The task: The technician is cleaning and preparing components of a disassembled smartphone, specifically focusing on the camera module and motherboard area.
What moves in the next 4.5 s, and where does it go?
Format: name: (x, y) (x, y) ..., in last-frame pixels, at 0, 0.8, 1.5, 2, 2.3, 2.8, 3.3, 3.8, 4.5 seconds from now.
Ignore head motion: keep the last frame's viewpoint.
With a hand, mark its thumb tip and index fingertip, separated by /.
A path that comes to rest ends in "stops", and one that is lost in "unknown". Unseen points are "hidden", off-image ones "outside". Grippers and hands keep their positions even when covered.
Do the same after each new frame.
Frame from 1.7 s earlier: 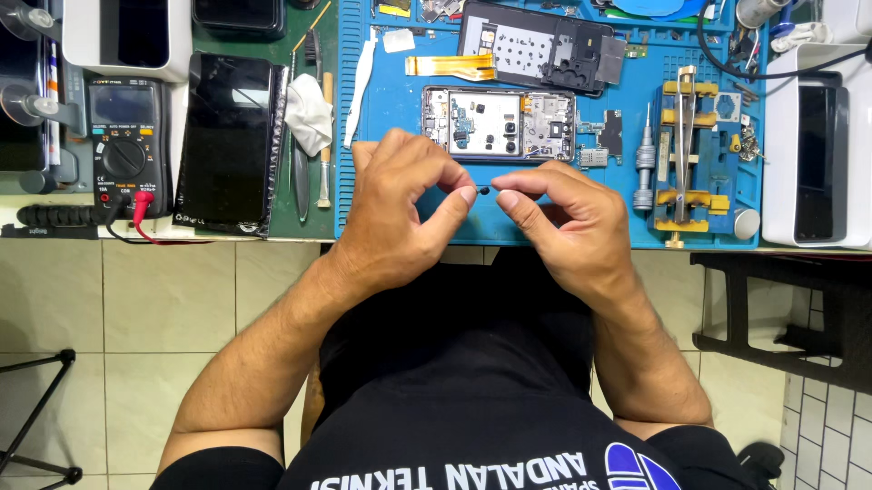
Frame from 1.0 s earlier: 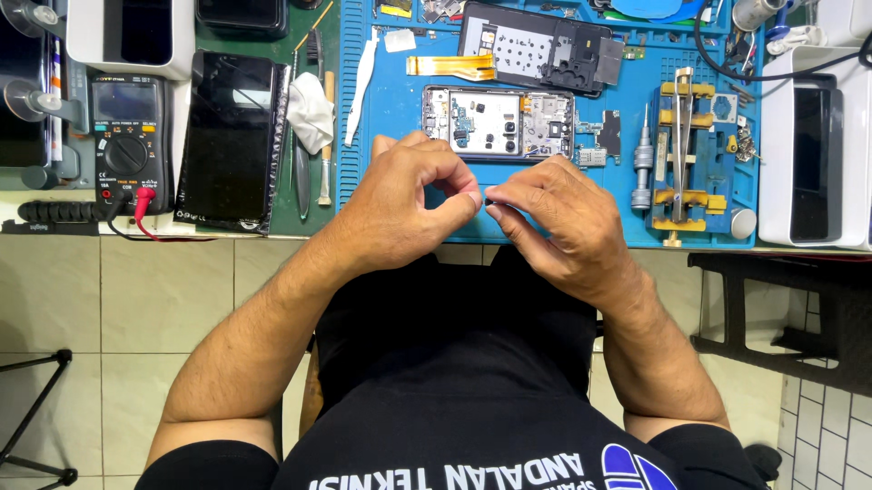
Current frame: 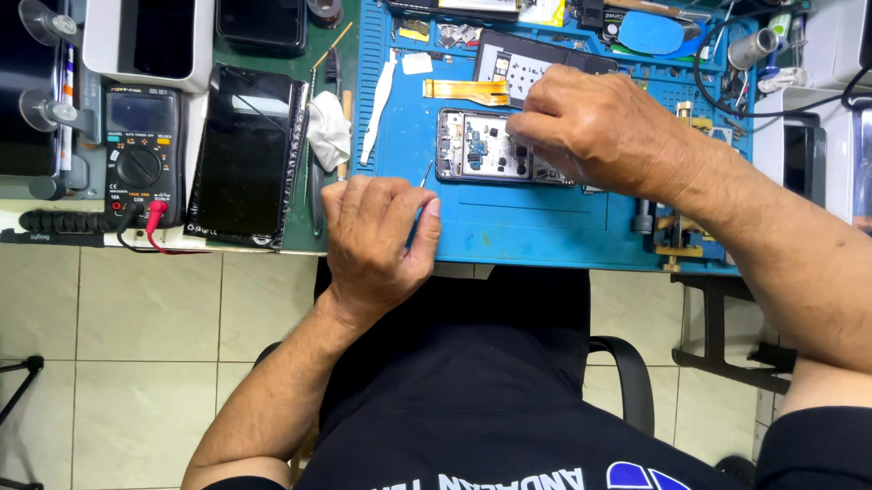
small black camera module with connector tab: (520, 152) (520, 152) (520, 152) (520, 152) (519, 151) (518, 149) (517, 146) (494, 211) (495, 218)
left hand: (432, 200)/(427, 202) (436, 203)/(432, 200) (438, 204)/(433, 201) (435, 204)/(431, 198) (436, 202)/(431, 199) (436, 204)/(432, 198) (438, 194)/(433, 194) (482, 205)/(470, 215) (479, 211)/(471, 228)
right hand: (529, 140)/(518, 121) (530, 116)/(516, 125) (528, 119)/(509, 125) (532, 142)/(549, 147) (512, 148)/(541, 161) (513, 147)/(541, 162) (515, 147)/(539, 146) (495, 213)/(516, 210) (490, 226)/(500, 208)

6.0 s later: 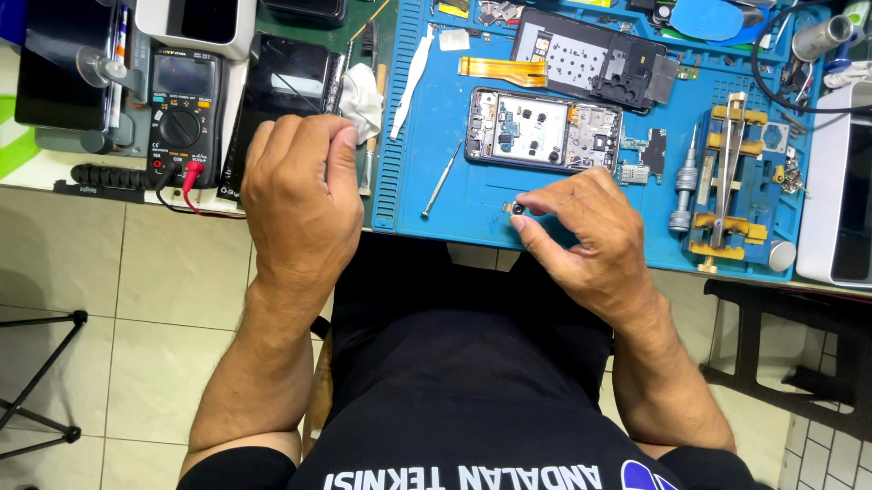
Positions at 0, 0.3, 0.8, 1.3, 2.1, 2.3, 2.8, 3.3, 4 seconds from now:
small black camera module with connector tab: (516, 208) (502, 208) (497, 215) (483, 214) (484, 215) (487, 215) (489, 216) (492, 216) hidden
wooden-handled brush: (373, 129) (375, 130) (378, 137) (420, 155) (469, 214) (478, 208) (480, 205) (486, 209) (497, 204)
left hand: (348, 128)/(347, 133) (365, 142)/(357, 158) (372, 156)/(357, 164) (430, 192)/(437, 178) (475, 212)/(475, 210) (481, 212)/(480, 211) (481, 203)/(484, 210) (487, 206)/(489, 212) (496, 203)/(499, 199)
right hand: (513, 213)/(514, 200) (499, 214)/(499, 201) (495, 218)/(496, 208) (481, 216)/(487, 211) (481, 219)/(489, 212) (485, 220)/(489, 211) (488, 218)/(484, 212) (488, 216)/(493, 212) (495, 216)/(497, 215)

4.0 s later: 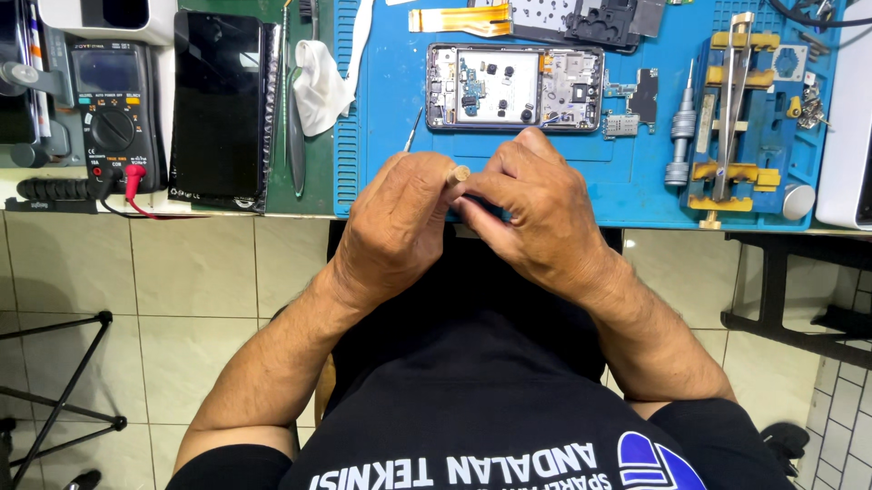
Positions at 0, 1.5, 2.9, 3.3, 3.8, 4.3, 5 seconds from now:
wooden-handled brush: (455, 180) (465, 180) (437, 183) (443, 180) (463, 196) (461, 179) (444, 180)
left hand: (451, 180)/(454, 175) (460, 177)/(463, 178) (444, 189)/(443, 189) (445, 179)/(444, 185) (456, 188)/(461, 189) (457, 178)/(459, 179) (442, 181)/(445, 194)

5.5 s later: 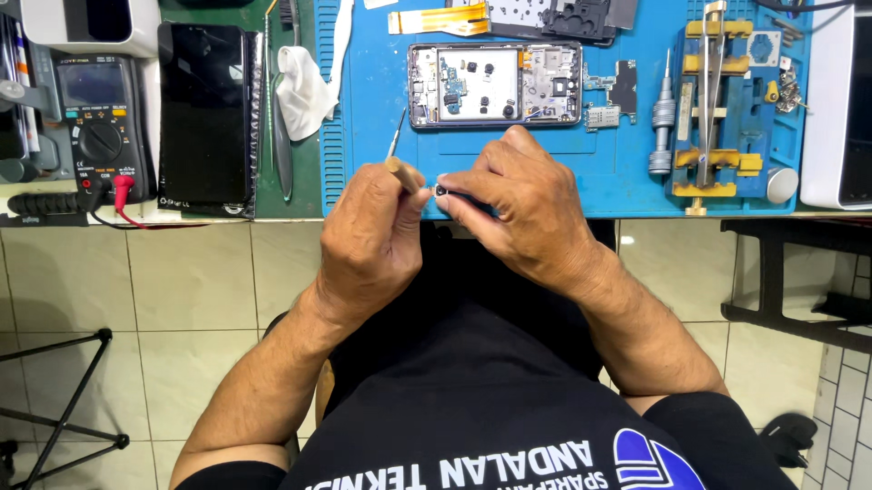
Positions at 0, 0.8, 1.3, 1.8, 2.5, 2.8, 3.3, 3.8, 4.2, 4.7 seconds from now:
wooden-handled brush: (406, 178) (334, 136) stops
crumpled white cloth: (304, 93) (304, 93) (307, 95) (401, 204) (387, 196) (380, 191) (381, 200) (404, 196) (407, 195) (411, 184)
left hand: (419, 188)/(414, 192) (335, 160)/(325, 142) (293, 89)/(287, 101) (392, 195)/(396, 201) (358, 204)/(377, 209) (373, 199)/(403, 166) (372, 196)/(383, 192) (388, 187)/(407, 178) (393, 186)/(400, 195) (392, 196)/(402, 217)
right hand: (438, 193)/(445, 183) (437, 199)/(440, 182) (439, 199)/(441, 184) (433, 199)/(435, 184) (426, 195)/(428, 180) stops

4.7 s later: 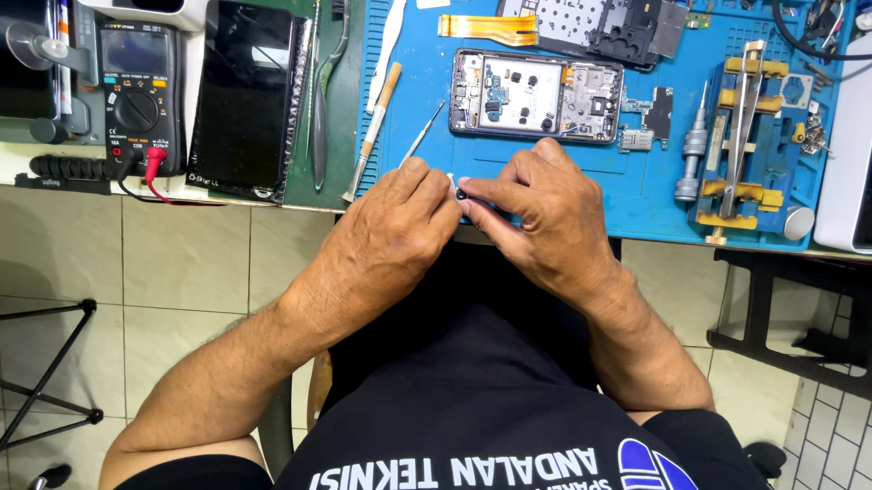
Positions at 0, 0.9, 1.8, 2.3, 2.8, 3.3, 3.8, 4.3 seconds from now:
crumpled white cloth: (451, 186) (447, 192) (450, 184) (445, 193) (448, 183) (446, 187) (448, 188) (381, 151)
left hand: (429, 196)/(437, 218) (432, 193)/(429, 217) (438, 187)/(437, 205) (431, 197)/(428, 221) (435, 191)/(441, 198) (434, 200)/(441, 205) (436, 202)/(443, 207) (368, 163)/(386, 149)

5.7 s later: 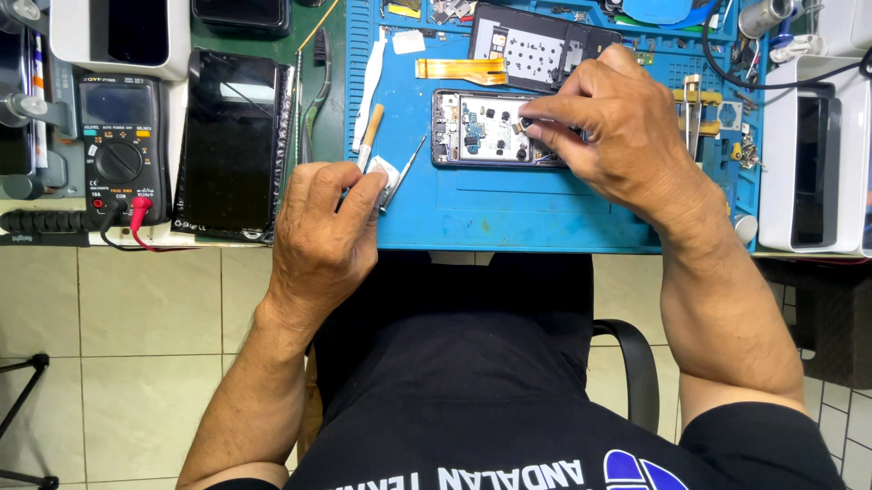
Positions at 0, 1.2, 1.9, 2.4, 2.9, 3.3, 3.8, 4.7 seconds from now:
small black camera module: (522, 154) (522, 154) (522, 150) (523, 145) (487, 193) (486, 209) (483, 207) (475, 211)
crumpled white cloth: (383, 177) (381, 175) (381, 173) (339, 133) (329, 144) stops
left hand: (357, 185)/(378, 171) (373, 178)/(376, 170) (371, 180)/(375, 170) (320, 149)/(329, 131) (475, 192)/(463, 200) (474, 207)/(465, 215) (466, 201)/(458, 216) (460, 206)/(453, 222)
right hand: (530, 127)/(529, 103) (524, 118)/(526, 91) (515, 152)/(538, 156) (528, 146)/(534, 153) (495, 194)/(501, 182) (492, 207)/(497, 197) (482, 211)/(493, 199) (477, 215)/(484, 206)

